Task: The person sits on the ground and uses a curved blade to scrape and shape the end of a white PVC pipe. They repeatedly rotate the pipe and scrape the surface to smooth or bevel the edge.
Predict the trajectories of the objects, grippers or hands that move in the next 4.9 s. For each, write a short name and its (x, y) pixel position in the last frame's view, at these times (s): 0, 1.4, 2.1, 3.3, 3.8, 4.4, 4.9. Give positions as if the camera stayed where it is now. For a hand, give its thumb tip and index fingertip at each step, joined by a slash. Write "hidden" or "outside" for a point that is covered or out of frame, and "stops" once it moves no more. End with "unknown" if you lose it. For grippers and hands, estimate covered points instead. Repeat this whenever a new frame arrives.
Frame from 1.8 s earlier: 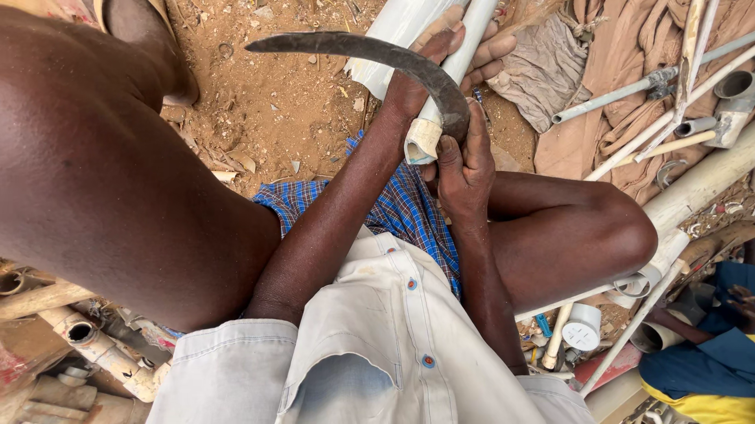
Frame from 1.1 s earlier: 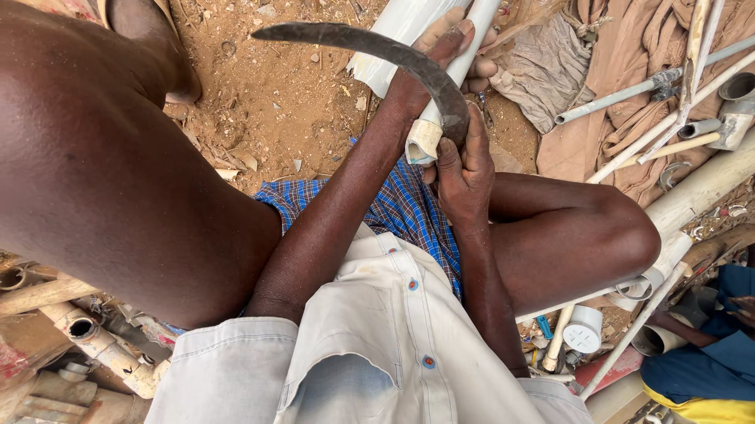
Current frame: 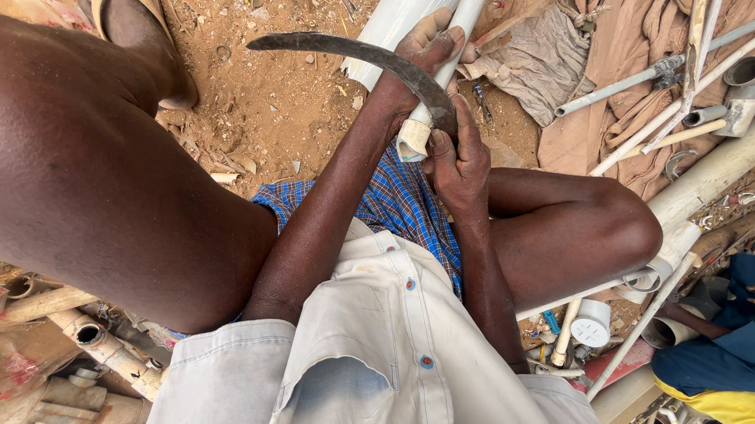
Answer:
curved metal sickle: (415, 78) (412, 79) (413, 81) (409, 92) (421, 82) (416, 88) (421, 80)
left hand: (456, 32)/(462, 12) (450, 37)/(465, 28) (450, 39)/(463, 28) (449, 44)/(457, 22) (455, 38)/(461, 22) (453, 39)/(464, 31) (445, 32)/(477, 44)

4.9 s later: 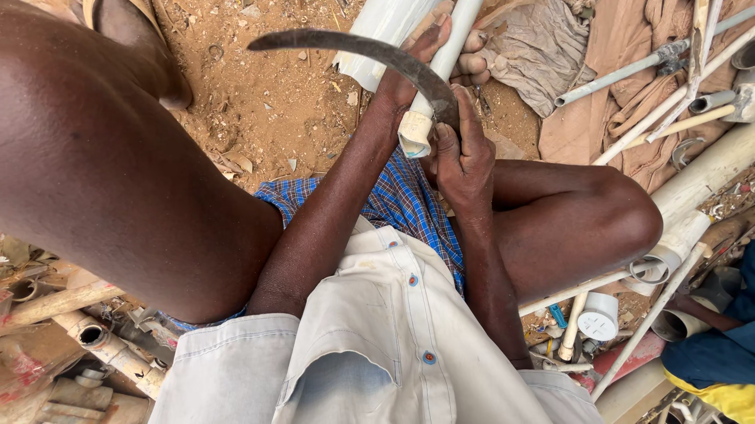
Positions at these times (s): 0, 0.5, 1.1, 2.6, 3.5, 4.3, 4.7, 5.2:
curved metal sickle: (420, 74) (426, 56) (430, 53) (422, 60) (441, 61) (438, 64) (438, 58) (438, 57)
white PVC pipe with cream end fitting: (446, 61) (450, 56) (454, 54) (452, 41) (462, 55) stops
left hand: (442, 26)/(475, 38) (447, 30)/(476, 30) (454, 32)/(465, 49) (458, 53)/(463, 60) (462, 42)/(477, 51) (462, 37)/(478, 54) (461, 38)/(475, 50) (461, 34)/(469, 50)
right hand: (440, 125)/(459, 85) (445, 118)/(468, 85) (443, 118)/(466, 78) (446, 125)/(460, 94) (460, 123)/(480, 90) (461, 119)/(478, 84) stops

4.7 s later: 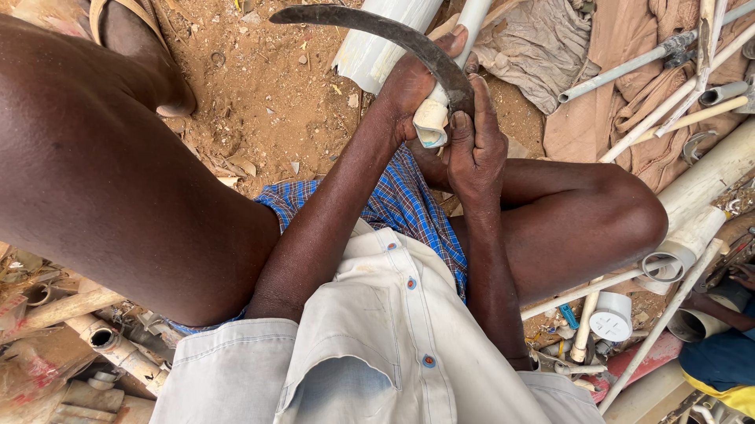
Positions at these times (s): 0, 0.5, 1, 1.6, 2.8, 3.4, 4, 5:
curved metal sickle: (434, 57) (434, 56) (434, 56) (432, 55) (433, 54) (431, 64) (442, 46) (441, 40)
white PVC pipe with cream end fitting: (460, 49) (459, 49) (459, 47) (456, 47) (458, 43) (459, 46) (461, 36) (462, 27)
left hand: (457, 35)/(472, 47) (456, 31)/(467, 47) (452, 33)/(464, 50) (449, 32)/(462, 43) (450, 36)/(455, 35) (454, 32)/(461, 37) stops

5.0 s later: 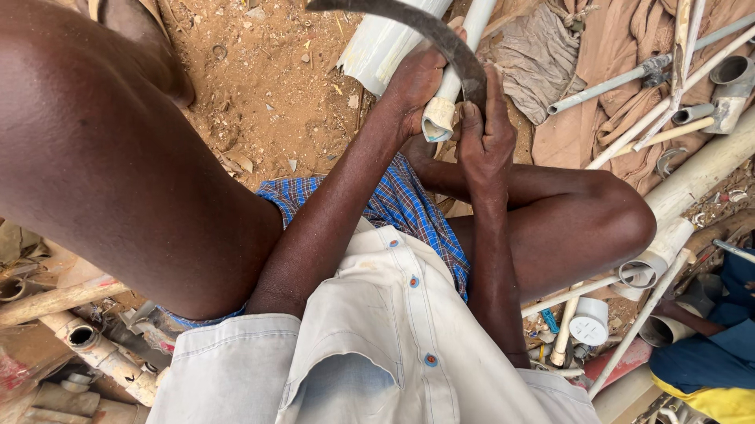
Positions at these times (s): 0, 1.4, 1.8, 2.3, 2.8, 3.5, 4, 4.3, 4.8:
curved metal sickle: (452, 44) (440, 57) (442, 54) (439, 55) (445, 53) (442, 52) (438, 55) (437, 56) (448, 64)
white PVC pipe with cream end fitting: (471, 33) (471, 47) (471, 46) (465, 47) (468, 46) (465, 47) (462, 48) (462, 48) (478, 50)
left hand: (458, 37)/(469, 43) (461, 36)/(475, 46) (459, 34)/(477, 43) (452, 37)/(471, 46) (452, 40)/(467, 47) (453, 41)/(466, 53) (448, 42)/(456, 49) (447, 44)/(456, 51) (456, 59)/(465, 70)
right hand: (466, 107)/(488, 72) (462, 112)/(483, 74) (460, 112)/(481, 77) (457, 110)/(478, 76) (459, 107)/(481, 74) (458, 109)/(478, 77) (450, 110)/(470, 74) (451, 110)/(471, 73) (456, 113)/(476, 78)

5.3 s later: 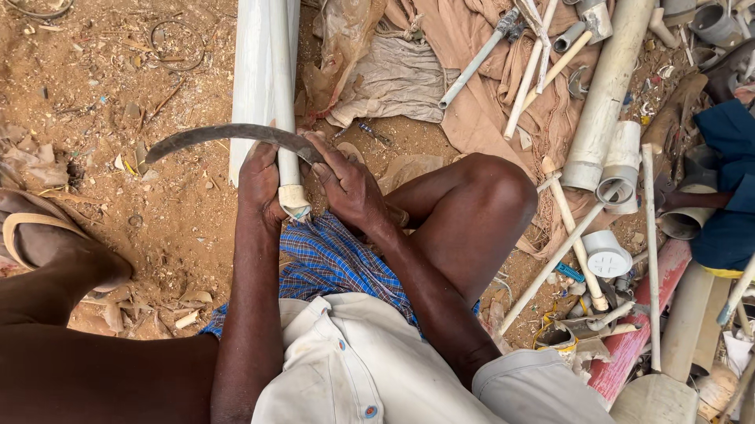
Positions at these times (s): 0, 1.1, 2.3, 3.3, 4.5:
curved metal sickle: (281, 138) (265, 158) (275, 119) (276, 136) (257, 144)
white PVC pipe with cream end fitting: (283, 100) (272, 77) (254, 50) (276, 109) (280, 109)
left hand: (271, 132)/(287, 118) (249, 120)/(276, 119) (241, 112)/(267, 104) (264, 131)/(285, 118) (266, 135)/(293, 129)
right hand: (315, 171)/(309, 134) (302, 186)/(295, 146) (302, 156)/(303, 111) (314, 171)/(313, 135) (291, 154)/(276, 120)

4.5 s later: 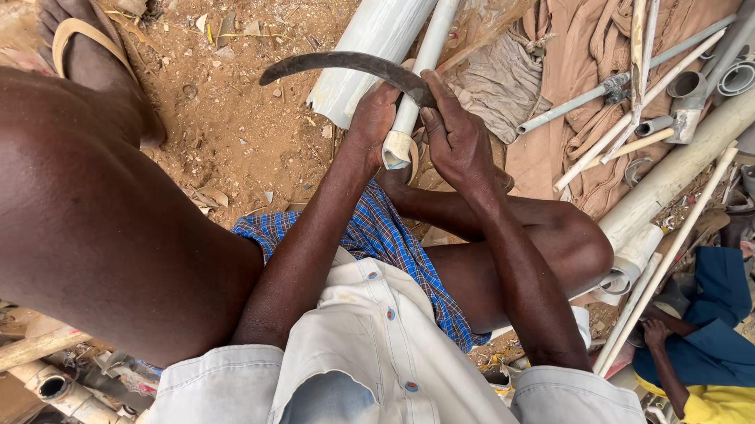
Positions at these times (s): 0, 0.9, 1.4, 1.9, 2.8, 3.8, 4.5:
curved metal sickle: (403, 79) (456, 35) (458, 34) (443, 48) (471, 36) (487, 3) outside
white PVC pipe with cream end fitting: (427, 57) (433, 73) (429, 69) (441, 72) (436, 66) (455, 37) (414, 22)
left hand: (403, 73)/(421, 82) (427, 86)/(435, 72) (425, 87)/(423, 72) (429, 109)/(431, 111) (420, 125)/(409, 110) (422, 129)/(411, 116) (381, 139)/(371, 129)
right hand: (428, 106)/(437, 66) (463, 71)/(481, 29) (464, 69)/(482, 27) (457, 76)/(471, 42) (474, 66)/(486, 36) (481, 32)/(505, 0) (436, 27)/outside

